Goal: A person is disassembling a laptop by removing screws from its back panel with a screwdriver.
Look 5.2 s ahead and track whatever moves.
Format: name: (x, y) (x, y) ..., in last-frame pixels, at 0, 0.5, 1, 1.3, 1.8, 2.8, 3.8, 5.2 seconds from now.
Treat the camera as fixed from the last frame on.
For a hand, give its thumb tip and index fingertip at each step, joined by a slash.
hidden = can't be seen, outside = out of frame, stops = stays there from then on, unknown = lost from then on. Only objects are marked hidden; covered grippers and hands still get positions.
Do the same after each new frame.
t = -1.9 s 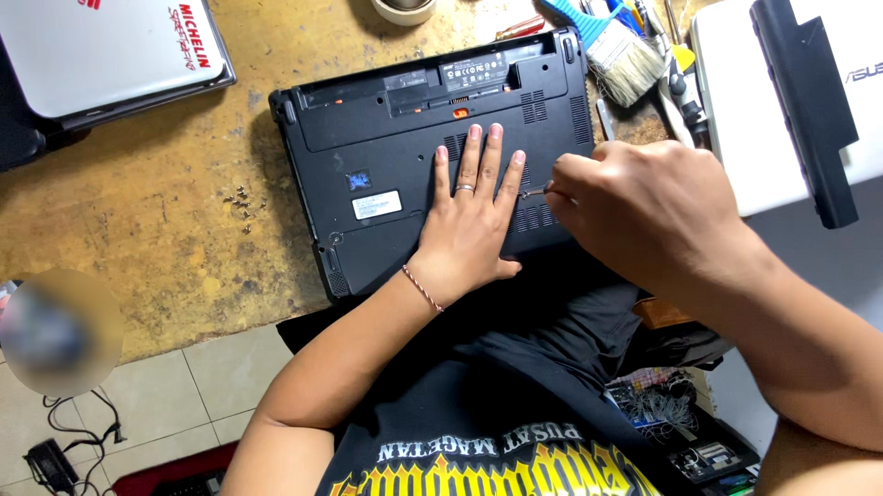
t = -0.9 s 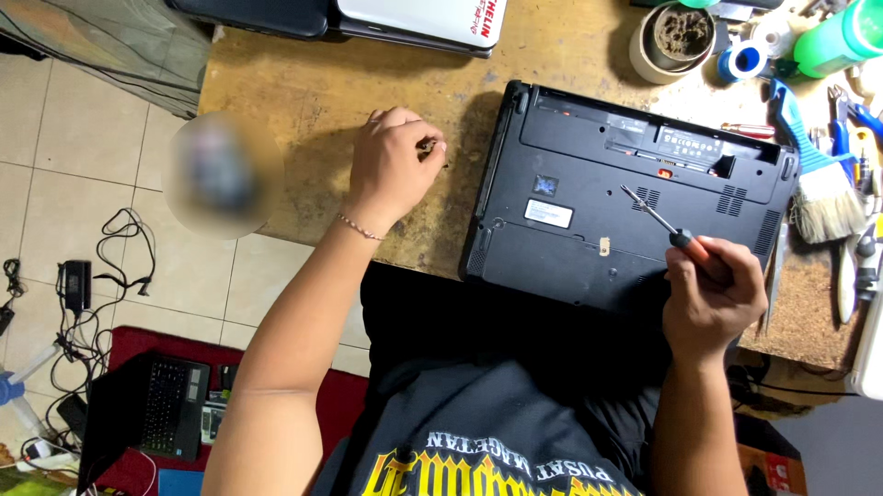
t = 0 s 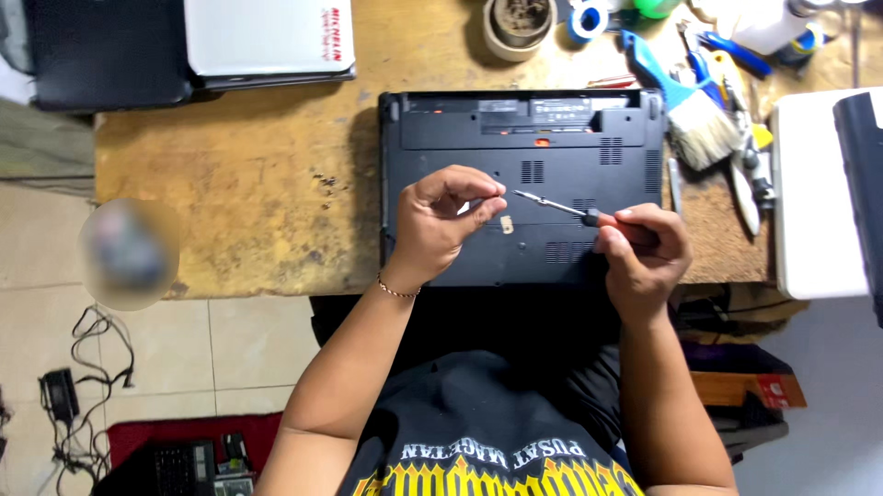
screwdriver with red and black handle: (592, 218) (591, 224) (587, 226) (616, 224) (768, 230) (728, 221) (736, 208) (713, 216)
tiny black screw: (505, 193) (518, 201) (516, 205) (529, 192) (682, 209) hidden hidden hidden
left hand: (502, 204)/(494, 192) (518, 210)/(511, 196) (517, 212)/(511, 199) (541, 224)/(531, 175) (612, 266)/(625, 215) (631, 267)/(658, 216) (747, 227)/(779, 131) (678, 260)/(742, 173)
right hand: (607, 228)/(627, 218) (604, 232)/(622, 225) (596, 232)/(616, 228) (630, 232)/(649, 228) (799, 236)/(822, 234) (726, 232)/(746, 213) (747, 192)/(811, 216) (737, 228)/(736, 197)

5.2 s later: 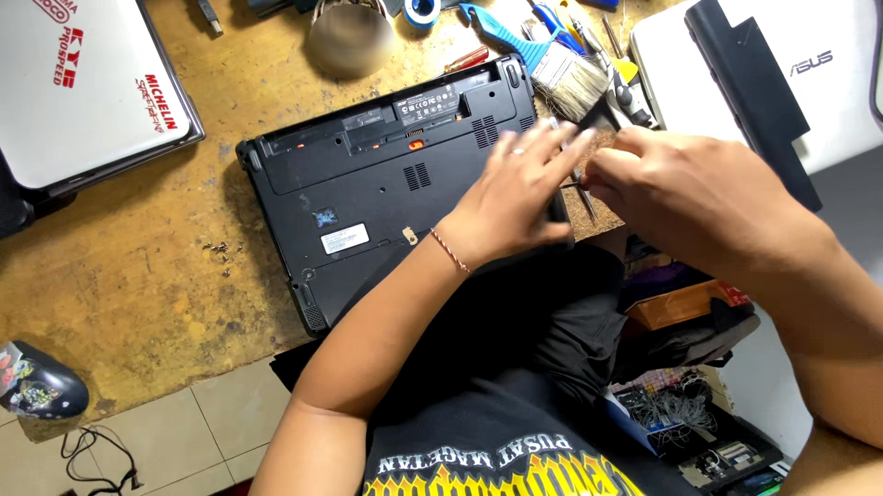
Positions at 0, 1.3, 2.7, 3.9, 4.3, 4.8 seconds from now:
screwdriver with red and black handle: (585, 180) (393, 210) (472, 184) (493, 199) (484, 204) (495, 191)
tiny black screw: hidden (217, 258) (389, 207) (395, 221) (387, 236) hidden
left hand: (580, 223)/(603, 127) (209, 264)/(213, 264) (385, 217)/(382, 208) (398, 226)/(385, 212) (388, 240)/(385, 237) (388, 265)/(362, 231)
right hand: (609, 186)/(599, 157) (408, 209)/(409, 199) (492, 183)/(513, 175) (504, 193)/(533, 183) (492, 197)/(520, 187) (505, 182)/(529, 182)

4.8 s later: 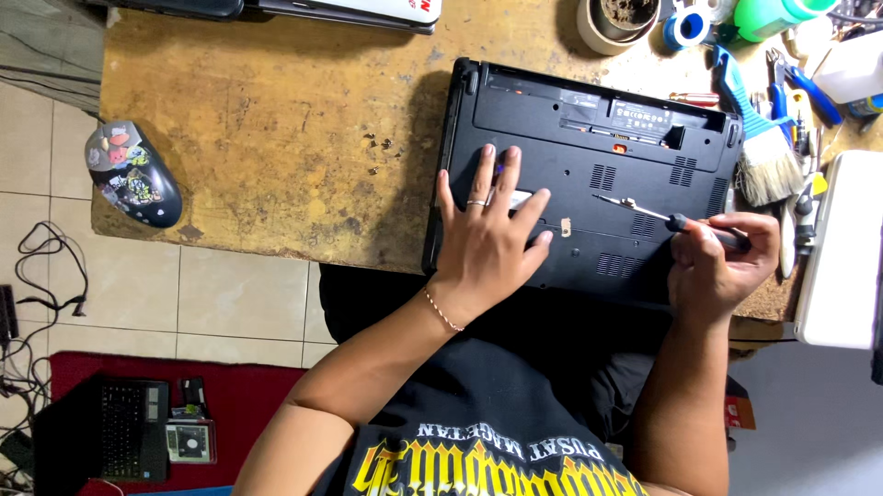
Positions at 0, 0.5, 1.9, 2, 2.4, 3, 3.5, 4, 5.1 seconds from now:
screwdriver with red and black handle: (676, 222) (706, 227) (686, 205) (657, 192) (610, 186) (602, 187) (660, 174) (682, 178) (657, 170)
tiny black screw: hidden hidden hidden hidden hidden (395, 150) (519, 182) (592, 178) (593, 174)
left hand: (546, 237)/(545, 194) (579, 252)/(582, 215) (412, 217)/(416, 201) (419, 216)/(417, 198) (414, 189)/(411, 200) (392, 158)/(389, 159) (509, 185)/(516, 174) (563, 177)/(582, 175) (584, 177)/(588, 178)
right hand: (697, 219)/(718, 230) (726, 222)/(750, 233) (703, 210)/(721, 213) (677, 199)/(698, 198) (626, 185)/(646, 187) (621, 187)/(642, 187) (700, 185)/(736, 172) (688, 182)/(723, 172) (662, 163)/(681, 162)

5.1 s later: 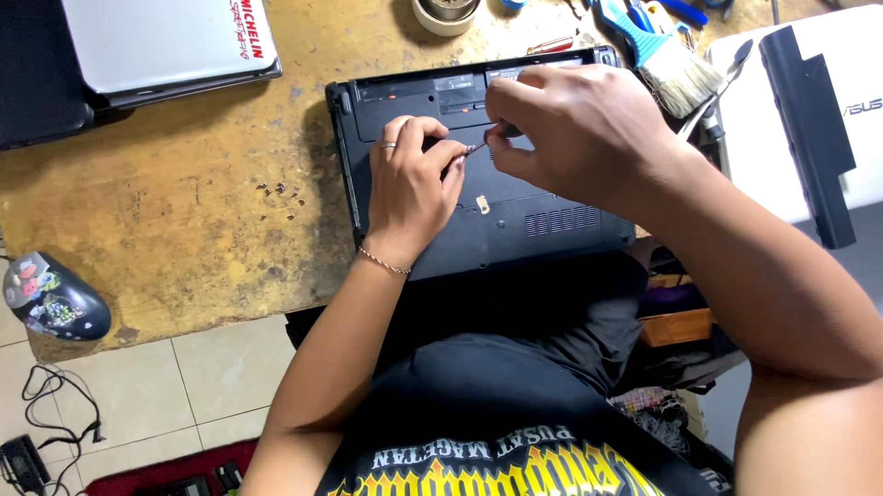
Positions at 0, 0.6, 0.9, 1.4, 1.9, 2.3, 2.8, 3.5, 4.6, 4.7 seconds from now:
screwdriver with red and black handle: (497, 134) (484, 136) (471, 118) (492, 153) (472, 140) (471, 139) (469, 139) (475, 137) (472, 134) (463, 140)
left hand: (458, 159)/(462, 158) (478, 132)/(455, 44) (508, 135)/(496, 54) (471, 181)/(468, 130) (480, 173)/(469, 110) (483, 174)/(468, 97) (484, 174)/(470, 98) (485, 173)/(470, 96) (481, 173)/(468, 98) (485, 177)/(464, 92)
right hand: (498, 126)/(512, 119) (495, 139)/(467, 62) (480, 111)/(533, 102) (498, 147)/(488, 131) (522, 127)/(494, 127) (449, 130)/(523, 128) (478, 119)/(538, 126) (484, 128)/(496, 97) (481, 130)/(493, 95) (466, 133)/(515, 104)

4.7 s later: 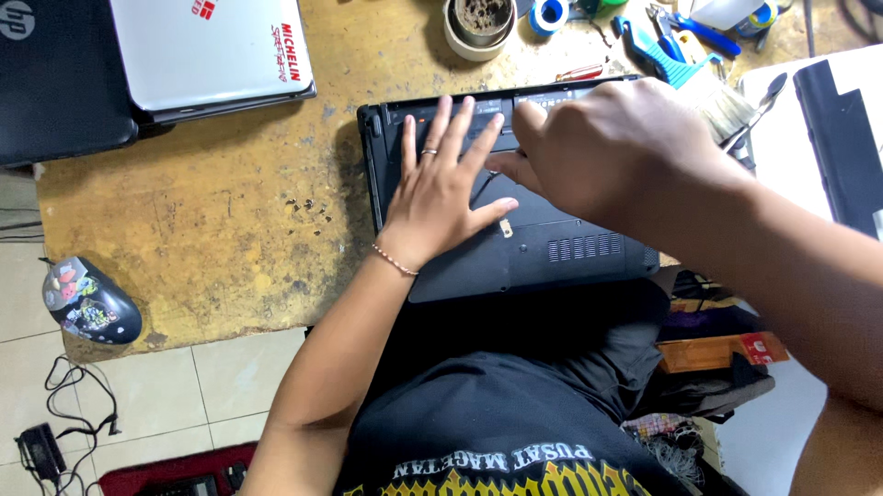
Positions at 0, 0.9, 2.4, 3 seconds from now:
left hand: (514, 201)/(498, 118) (533, 176)/(496, 28) (528, 172)/(529, 98) (527, 168)/(529, 103)
right hand: (502, 161)/(552, 135) (521, 156)/(564, 149) (496, 185)/(562, 140) (513, 154)/(566, 131)

